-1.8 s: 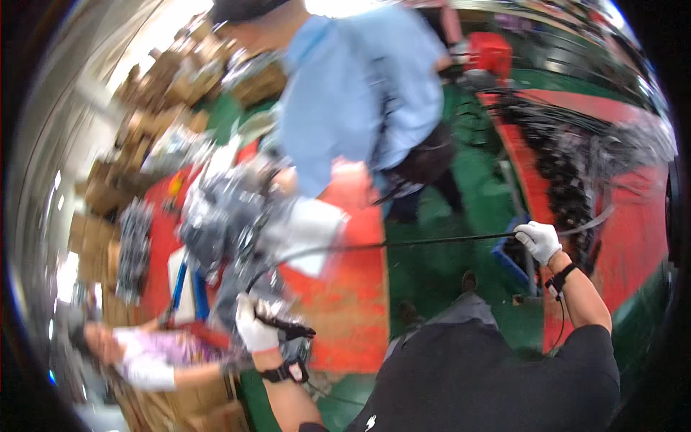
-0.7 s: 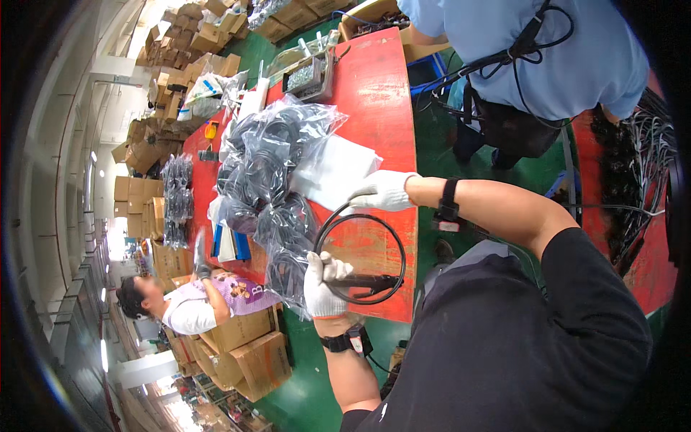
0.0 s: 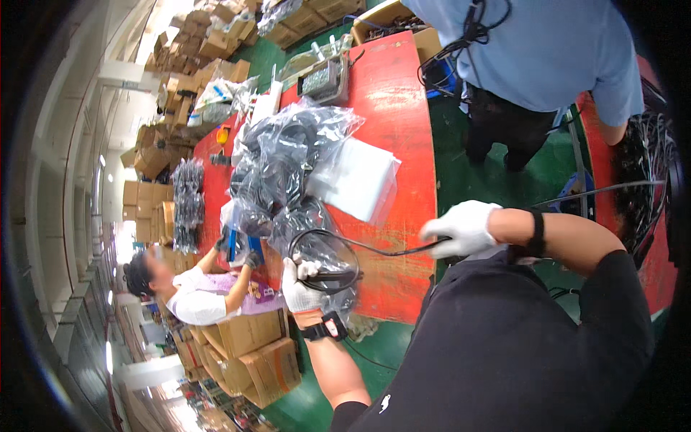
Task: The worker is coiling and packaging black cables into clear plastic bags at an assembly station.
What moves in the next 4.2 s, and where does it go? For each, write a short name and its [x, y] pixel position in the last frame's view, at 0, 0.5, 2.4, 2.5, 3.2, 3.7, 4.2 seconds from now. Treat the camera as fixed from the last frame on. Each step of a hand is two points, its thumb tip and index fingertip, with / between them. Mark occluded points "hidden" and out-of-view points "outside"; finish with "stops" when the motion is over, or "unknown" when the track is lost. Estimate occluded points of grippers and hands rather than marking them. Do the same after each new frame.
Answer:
black cable: [324, 260] [314, 261] [378, 232] [386, 227] [344, 253] [355, 238] [419, 249]
left hand: [281, 262]/[296, 261] [252, 280]/[275, 292] [349, 229]/[364, 236] [361, 223]/[375, 231] [292, 244]/[304, 256] [334, 230]/[350, 239] [371, 219]/[381, 240]
right hand: [440, 255]/[428, 233] [360, 178]/[368, 171] [432, 242]/[426, 237] [431, 233]/[425, 228] [513, 215]/[506, 206] [410, 259]/[406, 254] [412, 199]/[404, 192]

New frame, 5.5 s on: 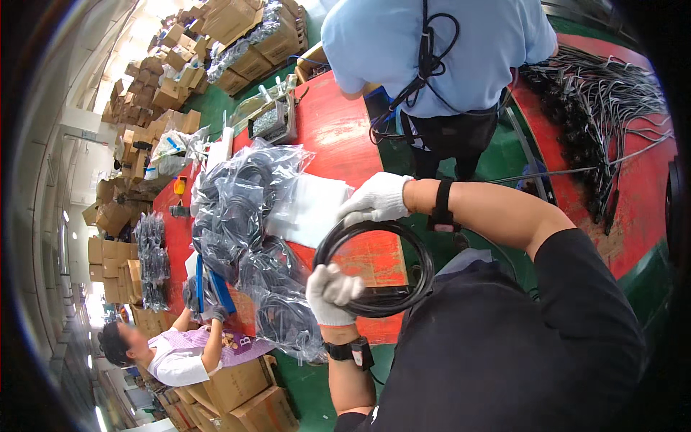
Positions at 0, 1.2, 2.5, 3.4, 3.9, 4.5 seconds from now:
black cable: [374, 269] [395, 265] [375, 256] [310, 292] [295, 284] [374, 275]
left hand: [316, 267]/[331, 274] [356, 264]/[380, 264] [309, 252]/[365, 241] [267, 305]/[274, 310] [257, 289]/[265, 295] [345, 269]/[360, 254]
right hand: [350, 222]/[345, 219] [372, 244]/[369, 235] [344, 237]/[335, 236] [461, 243]/[455, 238] [459, 241]/[451, 234] [353, 261]/[349, 255]

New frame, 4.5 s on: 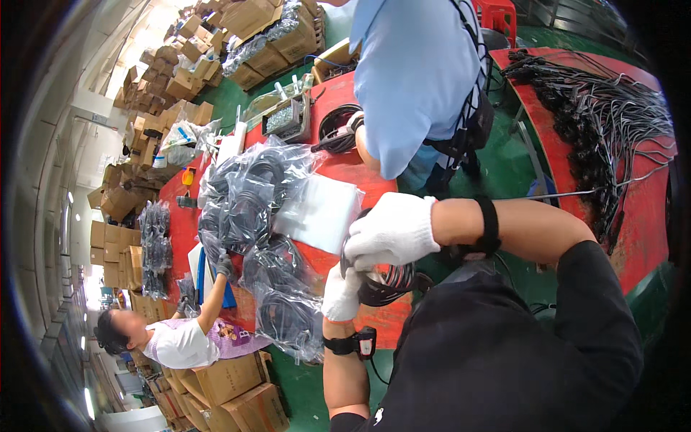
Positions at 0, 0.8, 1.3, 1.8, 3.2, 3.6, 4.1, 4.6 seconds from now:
black cable: [382, 279] [337, 281] [323, 279] [382, 274] [353, 286] [309, 293] [387, 280] [330, 305]
left hand: [354, 272]/[369, 257] [278, 305]/[291, 308] [311, 275]/[314, 281] [353, 290]/[358, 290] [294, 315]/[314, 312] [267, 298]/[280, 302] [344, 276]/[373, 261] [285, 331]/[301, 320]
right hand: [364, 264]/[360, 257] [400, 232]/[394, 230] [432, 283]/[425, 274] [364, 234]/[352, 227] [404, 223]/[398, 216] [465, 278]/[451, 271] [352, 267]/[343, 256] [415, 232]/[403, 224]

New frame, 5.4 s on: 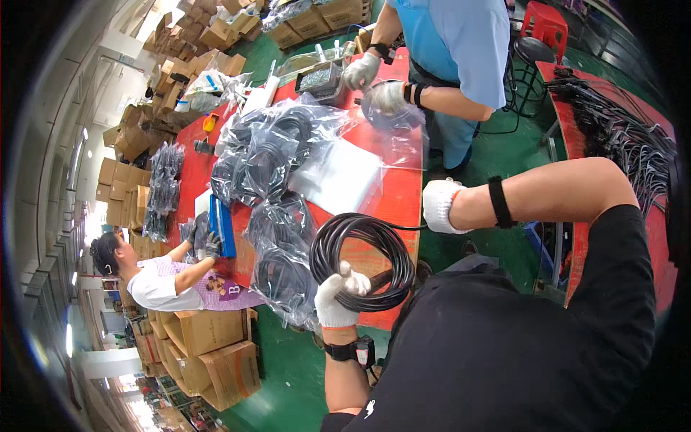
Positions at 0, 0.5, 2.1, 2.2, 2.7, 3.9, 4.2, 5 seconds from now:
black cable: [362, 261] [363, 260] [384, 243] [374, 247] [346, 231] [384, 259] [384, 258] [392, 265]
left hand: [331, 276]/[344, 270] [325, 268]/[342, 262] [380, 249]/[383, 243] [359, 253]/[365, 249] [380, 236]/[375, 229] [369, 257]/[355, 266] [373, 258]/[351, 248] [379, 260]/[363, 260]
right hand: [466, 220]/[454, 218] [435, 268]/[436, 265] [397, 219]/[392, 220] [396, 235]/[385, 232] [375, 237]/[369, 243] [385, 236]/[381, 231] [377, 239]/[371, 237] [409, 253]/[408, 235]

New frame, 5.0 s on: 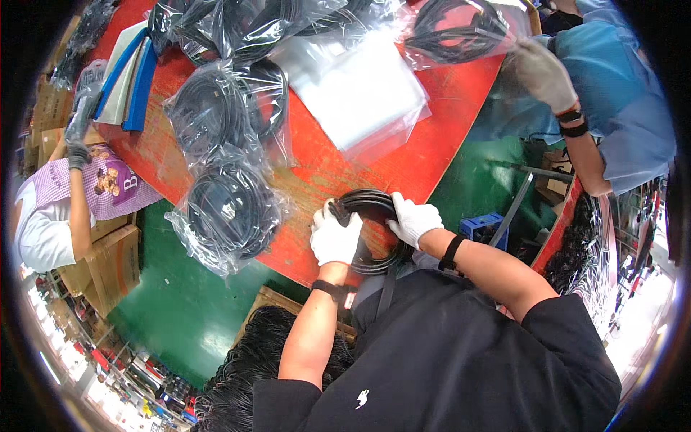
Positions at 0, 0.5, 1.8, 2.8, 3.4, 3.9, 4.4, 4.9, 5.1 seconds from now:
left hand: [355, 214]/[328, 201] [358, 210]/[333, 195] [360, 135]/[352, 119] [330, 389]/[331, 388] [317, 386]/[316, 385] [299, 363]/[295, 361] [293, 331]/[289, 323] [320, 237]/[318, 220] outside/[297, 424]
right hand: [393, 221]/[399, 199] [397, 222]/[408, 204] [491, 224]/[491, 217] [496, 283]/[494, 280] [500, 298]/[499, 294] [495, 297]/[492, 295] [482, 278]/[480, 275] [592, 213]/[582, 200] [553, 250]/[545, 237]

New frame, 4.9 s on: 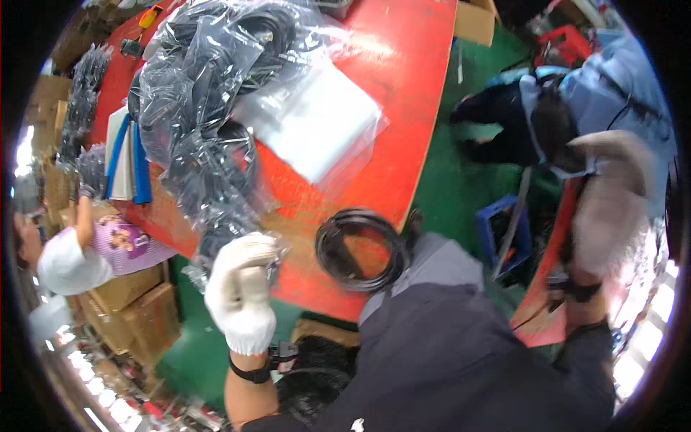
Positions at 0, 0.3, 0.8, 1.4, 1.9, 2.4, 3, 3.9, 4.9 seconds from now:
clear plastic bag: hidden hidden hidden hidden [315, 119] [318, 117] [315, 143] [317, 138] [312, 144]
left hand: [258, 267]/[269, 254] outside/[145, 322] unknown
right hand: [569, 176]/[556, 166] [534, 233]/[523, 220] [552, 253]/[544, 235] [559, 251]/[546, 223] [494, 209]/[495, 207] [410, 162]/[408, 167] [353, 176]/[352, 185] [361, 179]/[359, 186] [360, 176]/[352, 155]

